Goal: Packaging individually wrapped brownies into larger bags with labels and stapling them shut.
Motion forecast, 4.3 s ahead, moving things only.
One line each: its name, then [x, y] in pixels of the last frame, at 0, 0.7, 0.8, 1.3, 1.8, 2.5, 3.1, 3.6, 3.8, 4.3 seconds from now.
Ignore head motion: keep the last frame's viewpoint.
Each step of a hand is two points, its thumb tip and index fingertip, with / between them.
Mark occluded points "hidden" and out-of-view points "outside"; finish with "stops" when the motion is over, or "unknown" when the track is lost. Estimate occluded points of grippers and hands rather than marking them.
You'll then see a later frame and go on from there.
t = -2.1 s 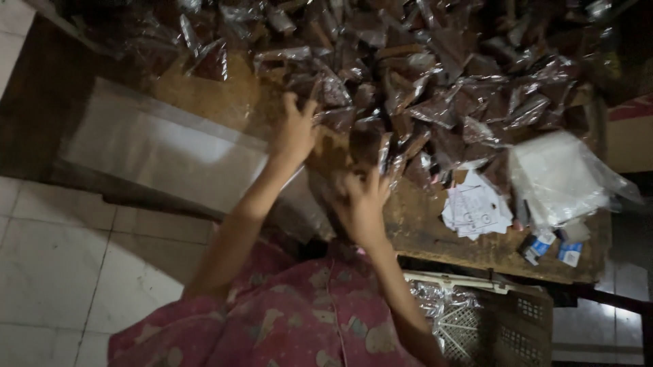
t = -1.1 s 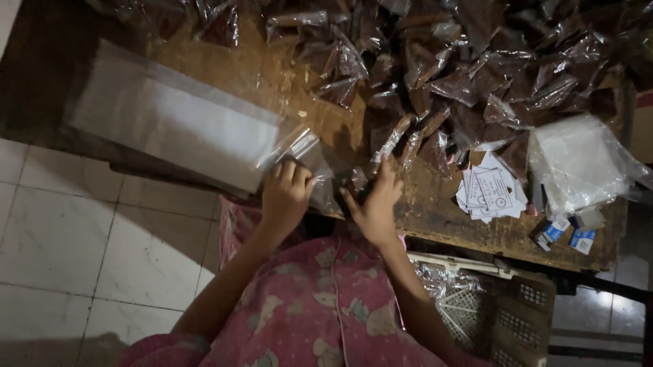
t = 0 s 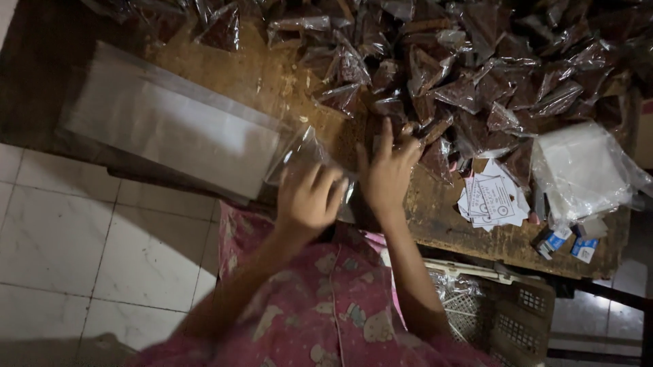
wrapped triangular brownie: [308, 158] [308, 159] [303, 155] [302, 164] [306, 144] [292, 139] [291, 141] [290, 138] [291, 138] [297, 155]
wrapped triangular brownie: [340, 99] [373, 162] [371, 169] [346, 198] [325, 163] [311, 157] hidden hidden hidden hidden
wrapped triangular brownie: [386, 138] [383, 158] [382, 167] [354, 197] hidden hidden hidden hidden hidden hidden
wrapped triangular brownie: hidden [436, 163] [436, 163] [436, 163] [436, 163] [430, 164] [411, 152] [402, 139] [369, 155] [342, 195]
wrapped triangular brownie: hidden hidden hidden [403, 157] [403, 157] [403, 157] [389, 153] [390, 140] [358, 159] [333, 189]
left hand: [349, 182]/[340, 175] [342, 202]/[327, 156] [331, 189]/[323, 149] [347, 219]/[348, 171] [328, 179]/[318, 168] [306, 198]/[307, 197] [311, 190]/[322, 168] [318, 183]/[326, 158] [318, 179]/[328, 152] [337, 209]/[333, 203]
right hand: [360, 145]/[387, 120] [360, 184]/[390, 155] [362, 198]/[387, 166] [356, 215]/[365, 171] [342, 203]/[340, 197] [402, 186]/[429, 175] [410, 143]/[425, 141] [377, 143]/[399, 138] [345, 168]/[368, 145] [341, 197]/[339, 197]

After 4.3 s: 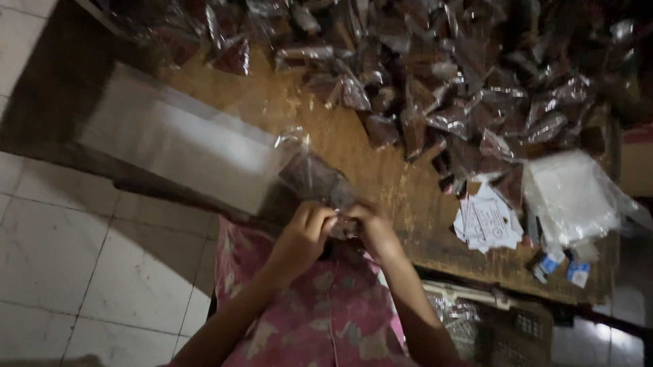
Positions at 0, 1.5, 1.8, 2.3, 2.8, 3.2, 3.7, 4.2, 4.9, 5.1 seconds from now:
long clear plastic bag: [309, 175] [307, 174] [307, 174] [308, 179] [310, 179] [311, 176] [310, 177] [306, 175] [308, 162] [308, 159]
wrapped triangular brownie: [299, 168] [284, 159] [284, 159] [287, 163] [287, 157] [286, 157] [284, 157] [281, 150] [294, 134] [292, 131]
wrapped triangular brownie: [342, 209] [329, 199] [329, 199] [325, 194] [321, 189] [317, 185] [312, 181] [307, 177] [308, 165] [309, 165]
wrapped triangular brownie: [382, 131] [374, 159] [356, 177] [380, 206] [377, 223] [394, 223] [377, 219] [340, 207] [343, 203] [344, 202]
wrapped triangular brownie: [353, 93] [360, 98] [334, 161] [372, 202] [368, 218] [387, 220] [368, 215] hidden hidden hidden
wrapped triangular brownie: [323, 88] [319, 89] [313, 101] stops
left hand: [337, 221]/[334, 215] [378, 102]/[369, 88] [320, 122]/[318, 122] [378, 235]/[352, 186] [368, 253]/[359, 203] [352, 227]/[349, 197] [357, 237]/[359, 206] [347, 223]/[335, 207] [346, 220]/[352, 195] [348, 221]/[359, 194]
right hand: [341, 210]/[339, 210] [358, 167]/[382, 147] [342, 186]/[346, 158] [369, 206]/[400, 184] [350, 220]/[378, 204] [373, 243]/[386, 226] [352, 214]/[371, 197] [348, 218]/[349, 205] [492, 225]/[518, 228] [501, 231]/[514, 228]

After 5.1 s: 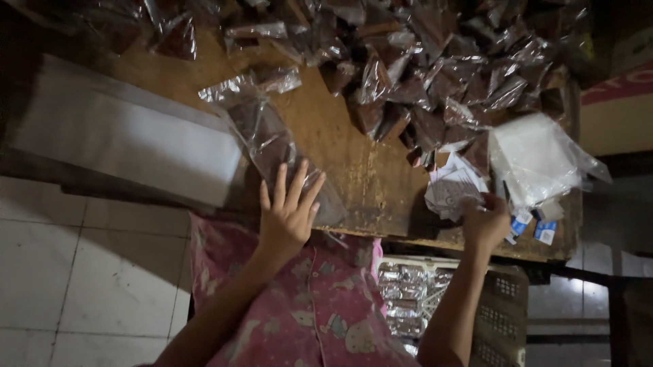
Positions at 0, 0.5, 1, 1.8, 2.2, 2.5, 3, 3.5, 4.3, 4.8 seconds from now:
long clear plastic bag: [267, 143] [272, 149] [269, 146] [277, 145] [277, 145] [277, 145] [274, 148] [279, 152] [289, 170] [393, 196]
white printed paper label: [456, 196] [359, 213] [294, 166] [288, 157] [288, 157] [288, 157] [289, 159] [293, 159] [299, 177] hidden
wrapped triangular brownie: [248, 115] [244, 116] [249, 127] [247, 116] [247, 116] [247, 116] [247, 119] [248, 121] [246, 157] hidden
wrapped triangular brownie: [394, 122] [394, 122] [394, 122] [414, 155] [481, 160] [373, 158] [356, 201] [329, 188] hidden hidden
wrapped triangular brownie: [373, 80] [373, 80] [373, 80] [379, 76] [387, 138] [368, 151] [342, 196] [322, 183] hidden hidden
wrapped triangular brownie: [367, 117] [367, 117] [367, 117] [360, 105] [357, 98] [345, 116] stops
left hand: [315, 203]/[324, 174] [327, 212]/[327, 210] [314, 187]/[307, 188] [375, 129]/[368, 103] [391, 134]/[385, 127] [376, 147]/[369, 135] [328, 209]/[325, 205] [337, 215]/[333, 213] [368, 252]/[359, 216] [383, 229]/[385, 182]
right hand: [471, 200]/[484, 196] [371, 222]/[376, 215] [306, 186]/[309, 190] [429, 156]/[426, 142] [461, 173]/[504, 171] [384, 210]/[398, 168] [367, 233]/[364, 205] [333, 197]/[333, 186] [370, 176]/[348, 198] [407, 211]/[469, 148]

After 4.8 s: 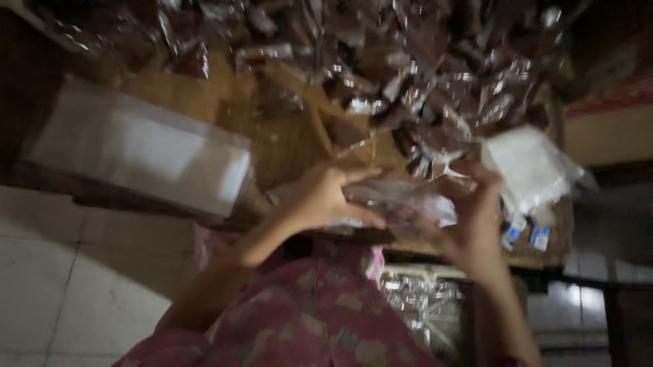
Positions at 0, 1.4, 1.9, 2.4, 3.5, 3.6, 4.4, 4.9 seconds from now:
long clear plastic bag: [393, 202] [372, 211] [381, 210] [380, 174] [384, 190] [378, 187] [485, 329] [443, 310]
small metal stapler with pink tips: [416, 161] [416, 161] [405, 152] [428, 159] [394, 179] [398, 182] [408, 173] [408, 173]
left hand: [383, 234]/[383, 191] [396, 203]/[395, 188] [389, 231]/[389, 202] [384, 177]/[371, 188] [373, 194]/[376, 177] [361, 186]/[363, 175] [406, 293]/[419, 284] [247, 192]/[237, 182]
right hand: [405, 216]/[459, 158] [380, 213]/[380, 208] [393, 161]/[397, 176] [453, 131]/[426, 139] [392, 165]/[397, 172] [398, 167]/[409, 184] [481, 307]/[506, 337] [439, 314]/[446, 307]

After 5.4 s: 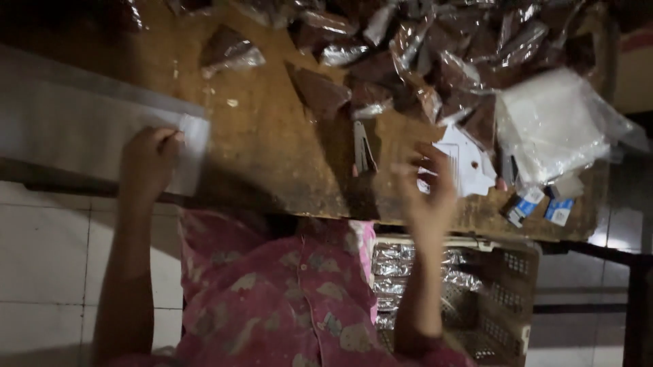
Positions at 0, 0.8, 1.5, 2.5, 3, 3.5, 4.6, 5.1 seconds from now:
long clear plastic bag: [107, 127] [105, 131] [216, 128] [247, 146] [243, 145] [250, 152] stops
wrapped triangular brownie: hidden hidden [362, 118] [348, 154] [330, 158] [291, 200] [263, 169] [250, 146]
wrapped triangular brownie: hidden hidden hidden [365, 114] [365, 114] [365, 114] [352, 139] [328, 152]
wrapped triangular brownie: hidden hidden hidden [308, 78] [308, 78] [308, 78] [313, 83] [331, 142]
left hand: [179, 138]/[179, 138] [161, 126]/[146, 124] [293, 181]/[287, 167] [278, 190]/[269, 171] [253, 158]/[241, 161] [248, 186]/[250, 183] [310, 100]/[300, 76] [292, 183]/[271, 136]
right hand: [397, 166]/[414, 146] [342, 7]/outside [341, 140]/[353, 125] [315, 159]/[360, 124] [308, 170]/[343, 136] [290, 232]/[278, 190] [340, 157]/[362, 139] [325, 170]/[335, 134]

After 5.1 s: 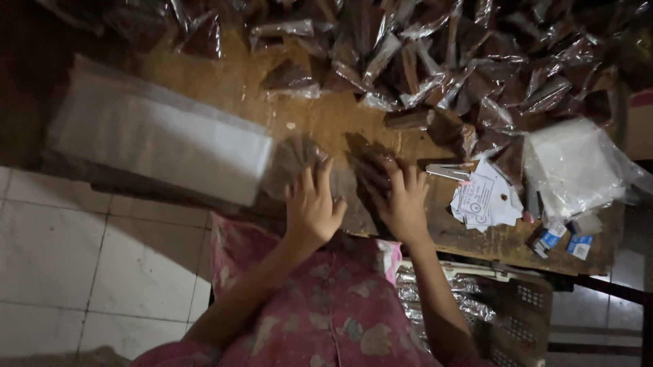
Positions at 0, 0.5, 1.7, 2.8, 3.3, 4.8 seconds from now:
long clear plastic bag: [301, 168] [303, 172] [302, 166] [309, 180] [309, 180] [298, 164]
wrapped triangular brownie: [304, 165] [303, 170] [291, 147] hidden hidden [291, 153]
wrapped triangular brownie: [375, 175] [350, 204] [330, 190] hidden hidden hidden
wrapped triangular brownie: [380, 166] [344, 199] [324, 183] hidden hidden hidden
wrapped triangular brownie: [408, 119] [408, 119] [408, 119] [355, 146] [338, 156] [334, 182]
wrapped triangular brownie: [447, 131] [447, 131] [447, 131] [396, 153] [427, 182] [346, 192]
left hand: [341, 201]/[329, 158] [358, 240]/[348, 179] [331, 172]/[321, 148] [359, 163]/[349, 130] [342, 165]/[318, 140] [341, 207]/[338, 204]
right hand: [370, 192]/[385, 160] [338, 221]/[349, 186] [337, 221]/[330, 213] [383, 158]/[388, 147] [410, 204]/[440, 155] [343, 215]/[347, 197]

